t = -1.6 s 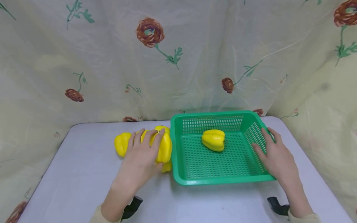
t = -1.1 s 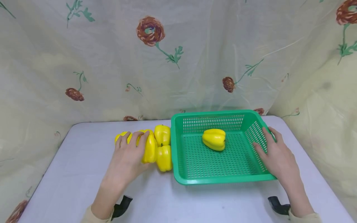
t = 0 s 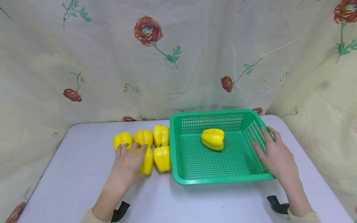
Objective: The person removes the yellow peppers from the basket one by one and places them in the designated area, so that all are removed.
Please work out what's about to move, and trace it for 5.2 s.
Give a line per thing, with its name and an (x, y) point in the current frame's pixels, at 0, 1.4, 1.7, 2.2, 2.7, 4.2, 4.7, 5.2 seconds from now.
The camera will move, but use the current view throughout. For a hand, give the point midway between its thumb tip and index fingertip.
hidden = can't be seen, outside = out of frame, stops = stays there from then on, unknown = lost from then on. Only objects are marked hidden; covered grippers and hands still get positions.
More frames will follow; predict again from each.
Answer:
left hand: (152, 158) (154, 160) (155, 160) (158, 158) (161, 153) (204, 145) (210, 146) (213, 146)

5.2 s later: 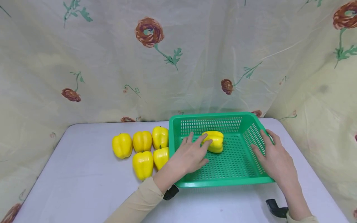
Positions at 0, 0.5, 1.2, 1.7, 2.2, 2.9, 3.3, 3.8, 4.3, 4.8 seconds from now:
yellow bell pepper: (213, 142) (213, 142) (210, 141) (210, 142) (210, 142) (209, 143) (207, 145) (203, 151) (203, 151) (200, 151)
left hand: (212, 148) (213, 146) (213, 145) (212, 147) (212, 145) (212, 144) (210, 145) (204, 143) (204, 145) (205, 149)

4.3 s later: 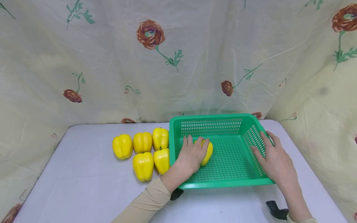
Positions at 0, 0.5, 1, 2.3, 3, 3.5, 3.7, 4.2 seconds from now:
yellow bell pepper: (203, 152) (200, 152) (193, 146) (151, 146) (124, 150) (119, 163) (121, 168) (122, 170)
left hand: (204, 146) (205, 150) (198, 144) (158, 144) (134, 149) (128, 161) (130, 165) (132, 167)

